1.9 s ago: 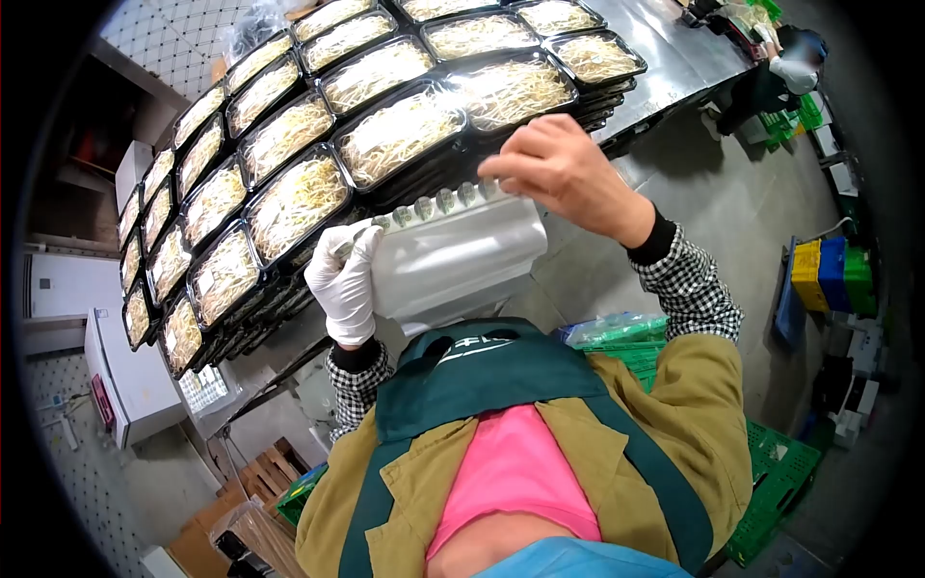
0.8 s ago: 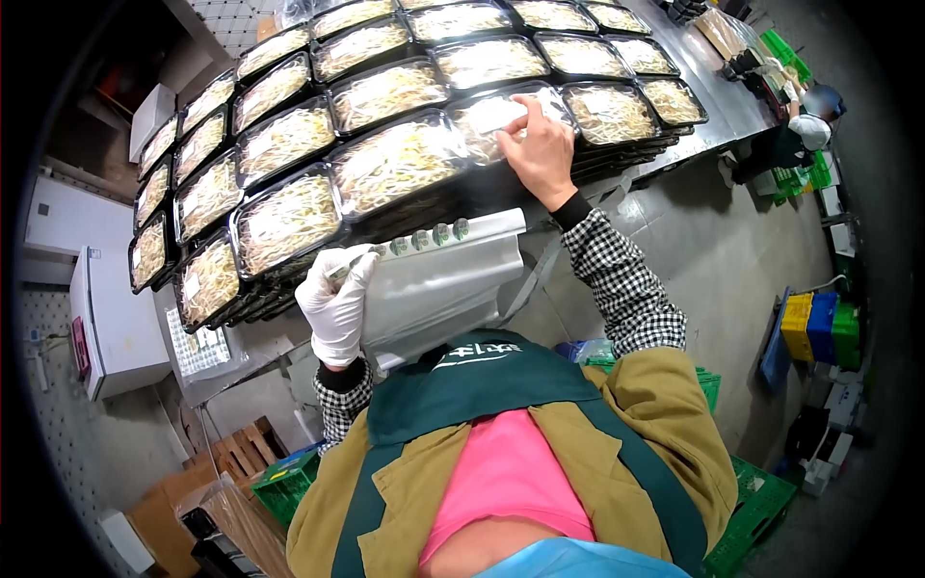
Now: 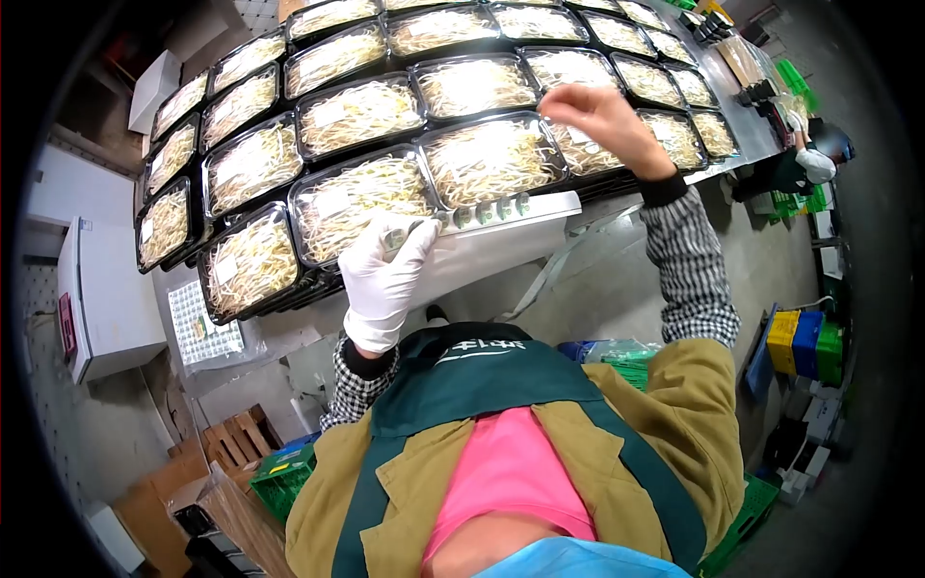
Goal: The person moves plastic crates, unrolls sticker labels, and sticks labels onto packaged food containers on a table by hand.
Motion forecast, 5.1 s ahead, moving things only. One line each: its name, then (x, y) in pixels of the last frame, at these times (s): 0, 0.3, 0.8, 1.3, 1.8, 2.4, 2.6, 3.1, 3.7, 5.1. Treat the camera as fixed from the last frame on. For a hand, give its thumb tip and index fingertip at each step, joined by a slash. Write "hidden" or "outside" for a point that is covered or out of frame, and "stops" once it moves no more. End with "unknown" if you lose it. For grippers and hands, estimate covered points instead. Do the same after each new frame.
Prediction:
folded white backing sheet with round green stickers: (491, 243) (490, 254) (520, 244) (507, 230) (501, 216) (449, 197) (421, 220) (435, 257) (433, 283) (407, 360)
left hand: (428, 229)/(420, 226) (434, 220)/(425, 219) (441, 209)/(438, 209) (433, 199)/(427, 193) (424, 193)/(419, 188) (362, 196)/(355, 182) (350, 205)/(349, 195) (371, 251)/(383, 241) (369, 278)/(385, 263) (364, 357)/(364, 344)
right hand: (550, 120)/(544, 112) (509, 215)/(496, 199) (546, 15)/outside outside outside (403, 119)/(385, 112) (383, 189)/(351, 166) (443, 22)/outside (467, 71)/(480, 54) (357, 222)/(367, 213)

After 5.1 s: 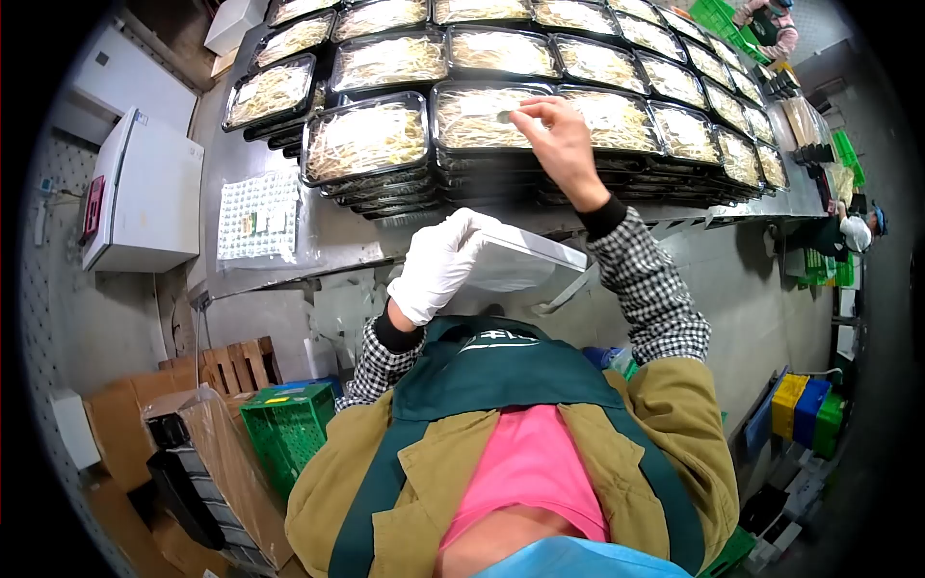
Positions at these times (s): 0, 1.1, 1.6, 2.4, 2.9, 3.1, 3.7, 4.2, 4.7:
folded white backing sheet with round green stickers: (517, 257) (508, 319) (557, 358) (533, 400) (533, 400) (533, 400) hidden hidden hidden
long white label strip: (569, 292) (569, 292) (569, 292) (569, 292) (569, 292) (689, 245) (732, 222) (784, 204) (770, 201)
left hand: (483, 238)/(486, 226) (524, 332)/(542, 308) (546, 345)/(544, 332) (524, 377)/(521, 377) (602, 349)/(600, 342) (626, 316)/(625, 309) (724, 235)/(720, 221) (783, 199)/(782, 198) (785, 184)/(777, 163)
right hand: (515, 118)/(520, 117) (516, 330)/(526, 298) (564, 372)/(561, 374) (576, 393)/(571, 397) (678, 274)/(675, 274) (725, 223)/(718, 223) (741, 222)/(737, 223) (787, 208)/(789, 199) (758, 222)/(753, 209)

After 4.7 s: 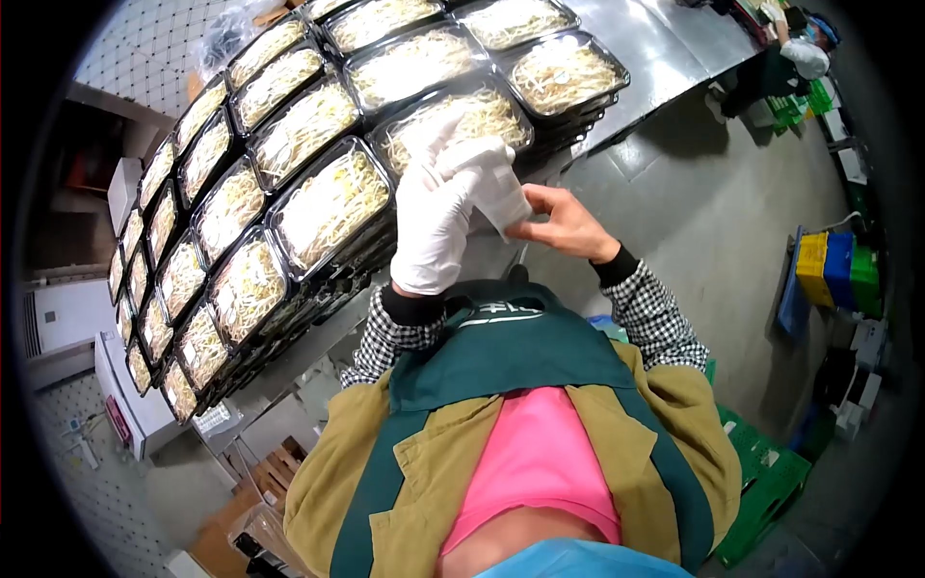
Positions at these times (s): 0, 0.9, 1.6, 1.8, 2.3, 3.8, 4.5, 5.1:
long white label strip: (499, 195) (519, 198) (531, 186) (478, 175) (642, 250) (576, 235) (550, 216) (552, 226)
left hand: (475, 169)/(462, 121) (500, 203)/(479, 151) (518, 171)/(517, 109) (411, 56)/(411, 26) (523, 235)/(508, 183) (554, 292)/(564, 223) (512, 268)/(507, 263) (545, 287)/(556, 258)
right hand: (512, 234)/(502, 209) (503, 250)/(515, 180) (535, 271)/(534, 215) (541, 295)/(534, 285) (797, 294)/(786, 287) (619, 260)/(631, 250) (655, 218)/(661, 206) (665, 211)/(668, 197)

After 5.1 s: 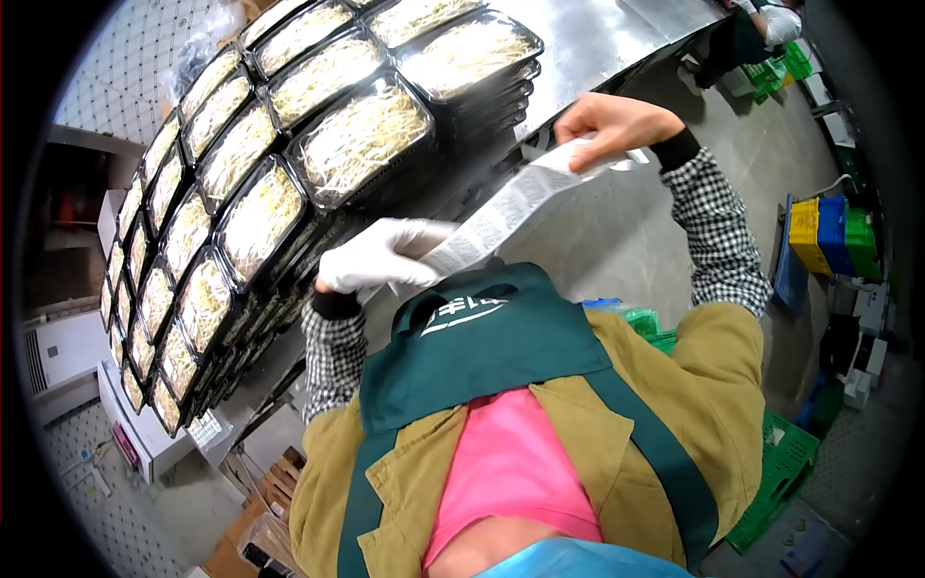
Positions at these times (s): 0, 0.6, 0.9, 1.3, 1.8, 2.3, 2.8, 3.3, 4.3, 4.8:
long white label strip: (503, 214) (507, 198) (501, 179) (491, 180) (465, 193) (405, 145) (372, 161) (356, 121) (338, 127) (308, 179)
small white printed label: hidden hidden hidden (490, 170) (463, 31) (448, 49) stops
small white printed label: hidden hidden hidden hidden hidden hidden hidden hidden (318, 34) outside
left hand: (438, 276)/(457, 245) (491, 218)/(502, 204) (490, 190)/(500, 175) (490, 172)/(473, 146) (458, 192)/(467, 181) (390, 124)/(396, 133) (358, 133)/(356, 106) (346, 108)/(348, 110) (327, 99)/(330, 104) (303, 180)/(312, 167)
right hand: (575, 176)/(584, 161) (534, 171)/(545, 165) (522, 115)/(514, 94) (502, 168)/(510, 157) (464, 24)/(474, 25) (413, 90)/(405, 84) (386, 10)/(400, 3) (355, 87)/(356, 97) (334, 30)/(338, 40) outside

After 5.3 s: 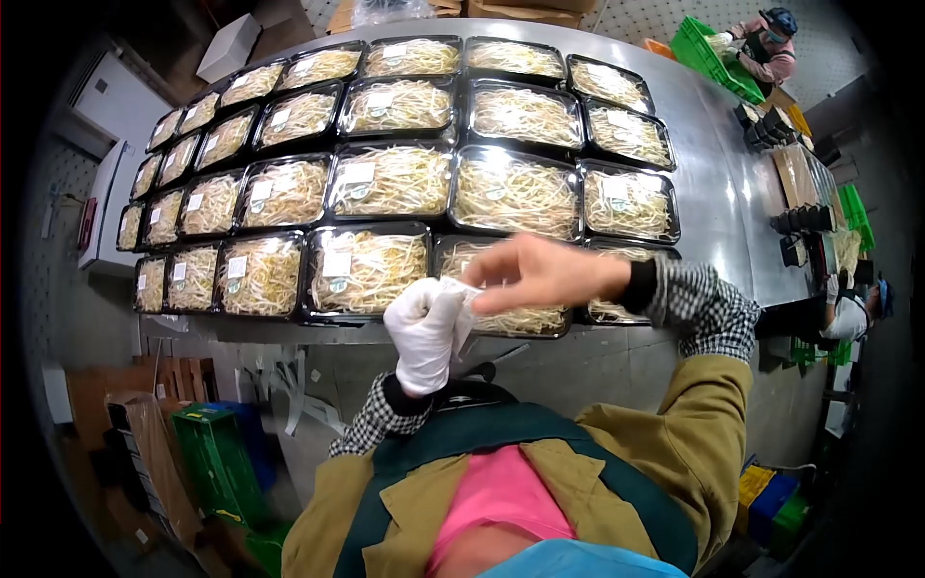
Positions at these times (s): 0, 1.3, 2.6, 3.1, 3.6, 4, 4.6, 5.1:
long white label strip: (462, 315) (438, 337) (445, 376) (468, 396) (418, 390) (377, 366) (358, 368) (434, 380)
small white printed label: hidden hidden hidden (508, 267) (428, 296) (386, 323) (359, 346) hidden
left hand: (454, 284)/(458, 306) (440, 309)/(445, 314) (437, 372)/(455, 361) (471, 398)/(477, 394) (416, 385)/(429, 364) (362, 355)/(359, 317) (351, 369)/(360, 324) (413, 392)/(418, 347)
right hand: (479, 309)/(469, 302) (482, 158)/(481, 163) (497, 169)/(499, 157) (516, 272)/(522, 274) (433, 301)/(445, 292) (385, 330)/(392, 316) (362, 351)/(368, 353) (440, 391)/(447, 372)

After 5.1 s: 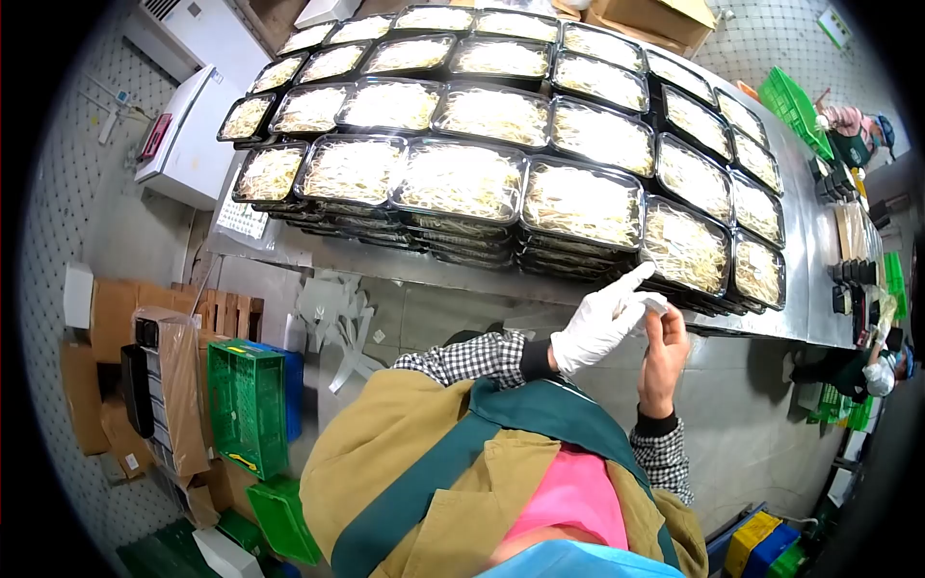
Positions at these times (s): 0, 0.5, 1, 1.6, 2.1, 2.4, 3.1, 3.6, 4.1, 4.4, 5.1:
long white label strip: (650, 303) (642, 337) (619, 324) (619, 324) hidden hidden hidden hidden hidden hidden hidden
full sheet of round green stickers: (243, 217) (243, 217) (243, 217) (243, 217) (243, 217) (247, 215) (221, 216) (222, 263) (208, 293) (221, 313) (269, 323)
left hand: (641, 308)/(646, 271) (592, 357)/(596, 327) (517, 343)/(519, 317) (267, 250)/(259, 243) (236, 220)/(241, 219) (229, 225)/(229, 223) (219, 249)/(229, 254) (196, 272)/(198, 262) (185, 293)/(185, 277) (206, 307)/(204, 293) (264, 279)/(269, 282)
right hand: (651, 315)/(655, 301) (681, 332)/(674, 336) (646, 310)/(647, 324) (602, 312)/(598, 313) (253, 214)/(256, 213) (273, 216)/(281, 221) (240, 241)/(243, 247) (248, 292)/(259, 264) (239, 252)/(240, 259) (259, 270)/(260, 276) (250, 291)/(239, 277)

